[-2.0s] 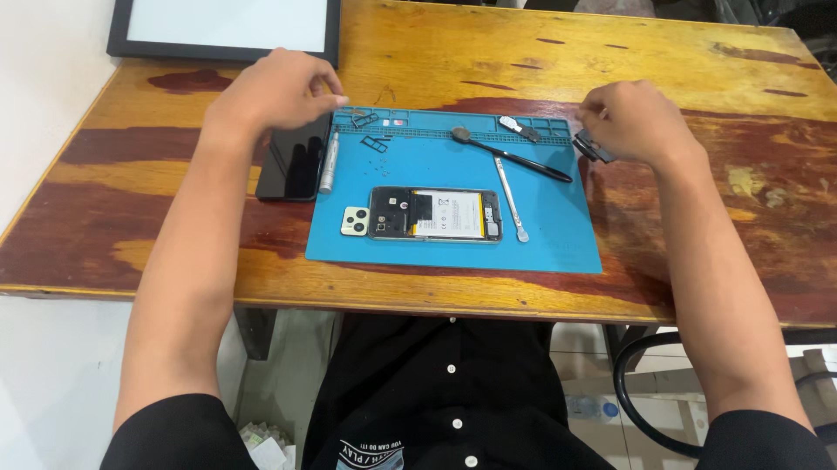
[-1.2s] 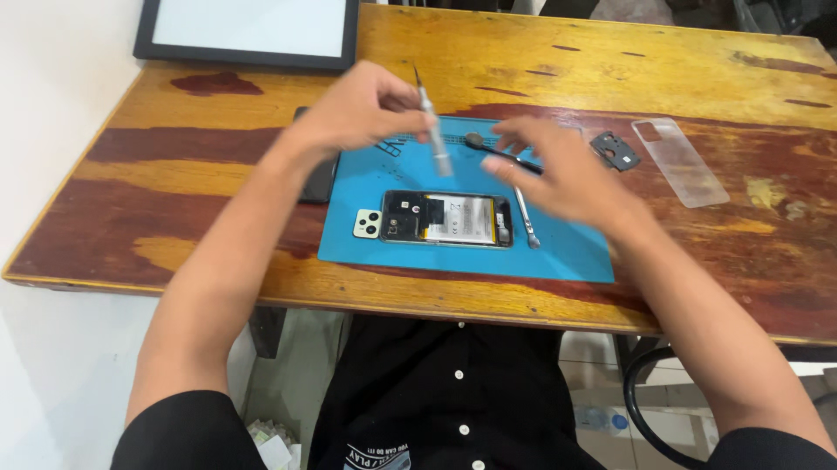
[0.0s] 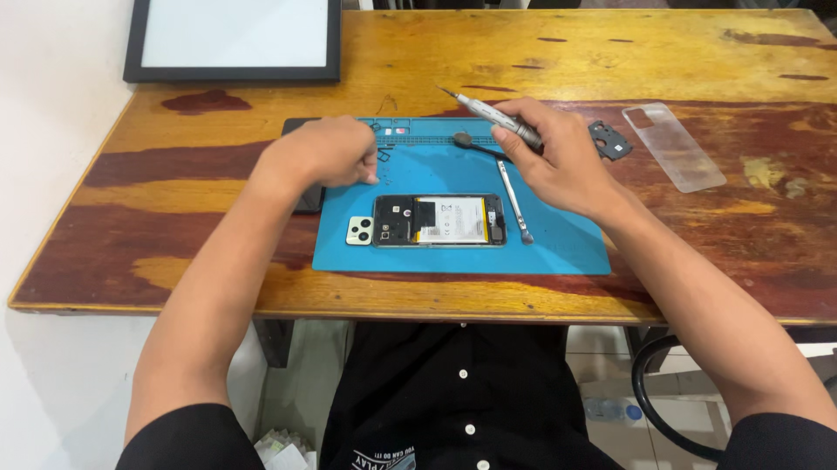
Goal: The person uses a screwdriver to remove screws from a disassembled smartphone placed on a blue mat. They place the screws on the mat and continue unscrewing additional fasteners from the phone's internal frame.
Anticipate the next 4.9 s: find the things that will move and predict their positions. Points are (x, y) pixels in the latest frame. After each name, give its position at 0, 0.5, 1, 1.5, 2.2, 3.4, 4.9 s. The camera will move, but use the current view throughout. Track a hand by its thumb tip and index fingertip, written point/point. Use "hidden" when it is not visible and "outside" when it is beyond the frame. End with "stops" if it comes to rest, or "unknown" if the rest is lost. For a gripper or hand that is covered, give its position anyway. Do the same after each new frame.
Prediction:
silver precision screwdriver: (497, 117) (490, 118) (486, 124) (487, 129) (483, 140) (496, 128) (507, 119)
left hand: (367, 180)/(364, 174) (354, 163)/(364, 164) (359, 156)/(332, 148) (363, 191)/(369, 176) (423, 140)/(417, 145) (442, 117)/(437, 150) (461, 146)/(454, 163)
right hand: (493, 133)/(491, 115) (489, 133)/(487, 112) (485, 140)/(482, 120) (484, 142)/(480, 119) (485, 154)/(488, 130) (495, 128)/(505, 115) (499, 116)/(544, 88)

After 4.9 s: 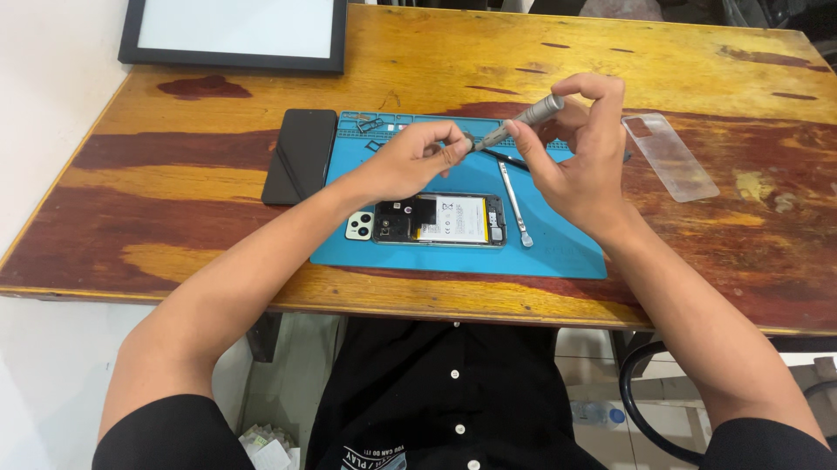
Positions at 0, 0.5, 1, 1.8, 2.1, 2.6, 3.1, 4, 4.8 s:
silver precision screwdriver: (521, 123) (505, 142) (500, 151) (507, 158) (507, 161) (498, 160) (500, 161) (497, 157) (517, 126)
left hand: (469, 147)/(460, 164) (496, 169)/(496, 182) (499, 178)/(494, 191) (421, 102)/(412, 115) (387, 84)/(374, 98) (358, 170)/(362, 150) (357, 164)/(355, 152) (420, 145)/(410, 145) (451, 152)/(441, 164)
right hand: (512, 119)/(560, 94) (498, 143)/(506, 102) (495, 155)/(498, 114) (499, 152)/(525, 131) (508, 137)/(528, 132) (490, 169)/(513, 138) (493, 165)/(507, 136) (490, 171)/(506, 129) (509, 133)/(554, 100)

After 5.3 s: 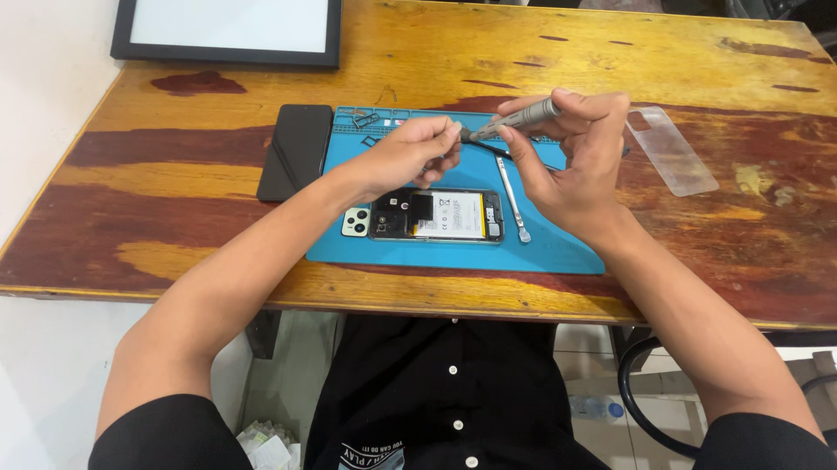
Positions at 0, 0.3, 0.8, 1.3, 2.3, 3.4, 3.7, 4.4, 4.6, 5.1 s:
left hand: (460, 126)/(452, 155) (459, 127)/(453, 156) (460, 129)/(452, 158) (460, 129)/(454, 158) (460, 127)/(474, 142) (435, 179)/(444, 162) (437, 187)/(446, 184) (461, 175)/(457, 172) (469, 157)/(463, 165) (463, 137)/(454, 158)
right hand: (506, 131)/(556, 104) (506, 131)/(553, 104) (505, 130)/(550, 105) (504, 129)/(553, 103) (518, 124)/(570, 95) (505, 125)/(543, 87) (504, 125)/(542, 87) (503, 126)/(543, 86) (506, 126)/(549, 84) (519, 130)/(571, 99)

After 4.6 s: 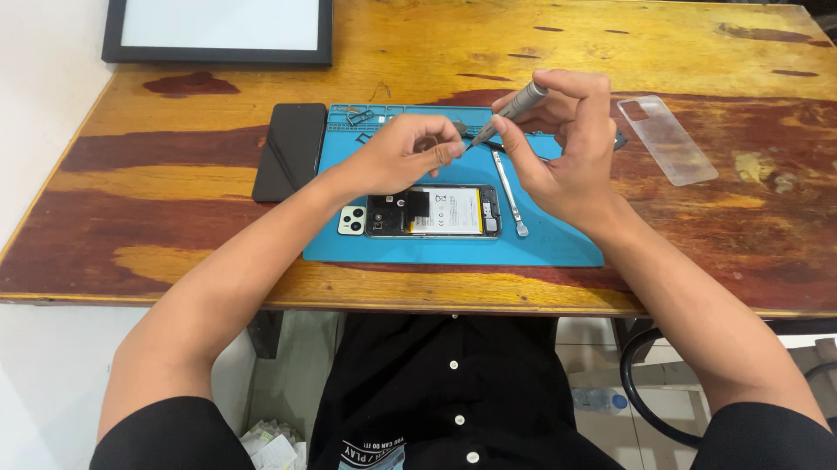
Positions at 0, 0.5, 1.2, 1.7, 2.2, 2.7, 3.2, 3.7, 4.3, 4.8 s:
silver precision screwdriver: (509, 114) (520, 111) (520, 110) (512, 122) (519, 148) (517, 153) (512, 163) (505, 175) (498, 192) (499, 184)
left hand: (463, 151)/(457, 160) (456, 132)/(448, 153) (460, 136)/(455, 155) (484, 229)/(488, 180) (493, 261)/(496, 202) (499, 239)/(492, 210) (500, 240)/(491, 211) (500, 240)/(490, 209) (501, 240)/(485, 206) (492, 241)/(494, 218)
right hand: (499, 119)/(540, 75) (512, 122)/(563, 90) (510, 122)/(561, 89) (502, 129)/(527, 83) (513, 154)/(536, 110) (509, 163)/(530, 120) (506, 172)/(523, 130) (505, 183)/(516, 146) (508, 206)/(505, 175) (511, 201)/(505, 165)

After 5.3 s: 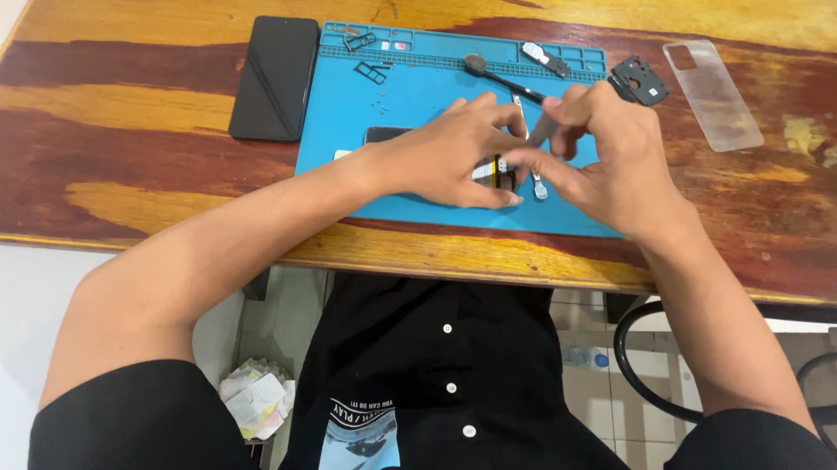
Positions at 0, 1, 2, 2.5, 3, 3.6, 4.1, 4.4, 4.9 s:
silver precision screwdriver: (538, 137) (550, 121) (536, 138) (536, 134) (528, 144) (599, 90) (600, 90) (597, 87) (545, 56)
left hand: (508, 206)/(509, 185) (507, 209)/(509, 181) (507, 224)/(516, 158) (506, 206)/(513, 182) (507, 207)/(512, 156) (511, 212)/(518, 184) (514, 217)/(519, 192) (519, 200)/(536, 145) (371, 117)/(379, 99)
right hand: (521, 152)/(559, 117) (544, 143)/(587, 93) (542, 160)/(570, 122) (538, 153)/(554, 101) (524, 159)/(538, 117) (585, 89)/(644, 45) (581, 92)/(642, 46) (579, 97)/(633, 48) (532, 75)/(553, 8)

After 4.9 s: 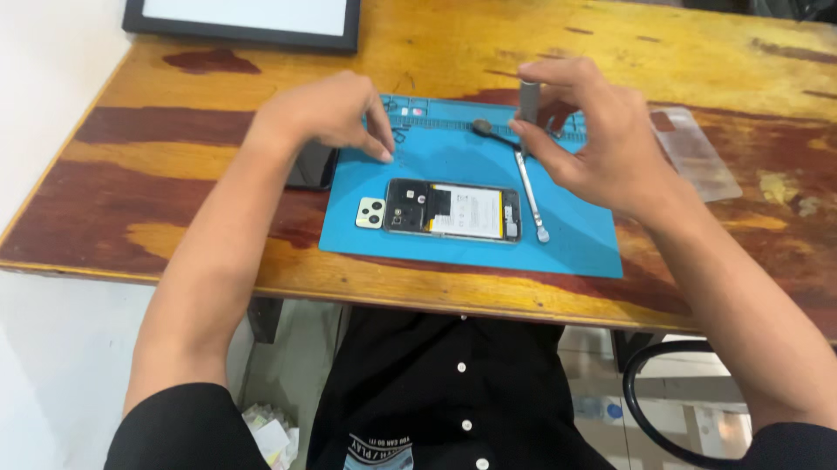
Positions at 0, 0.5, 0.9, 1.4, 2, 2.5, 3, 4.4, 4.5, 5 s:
silver precision screwdriver: (528, 111) (546, 77) (543, 85) (536, 92) (532, 89) (524, 99) (523, 105) (521, 109) (521, 108) (515, 157)
left hand: (383, 161)/(390, 146) (388, 159)/(386, 151) (414, 124)/(396, 132) (447, 144)/(434, 142) (463, 145)/(455, 145) (469, 164)/(466, 158) (470, 169)/(470, 161) (474, 165)/(470, 159) (475, 165)/(471, 159) (494, 231)/(499, 205)
right hand: (519, 126)/(531, 76) (534, 85)/(551, 34) (530, 92)/(548, 44) (521, 101)/(542, 51) (519, 90)/(556, 49) (515, 104)/(567, 56) (509, 115)/(554, 60) (507, 113)/(555, 62) (508, 113)/(554, 64) (512, 171)/(517, 114)

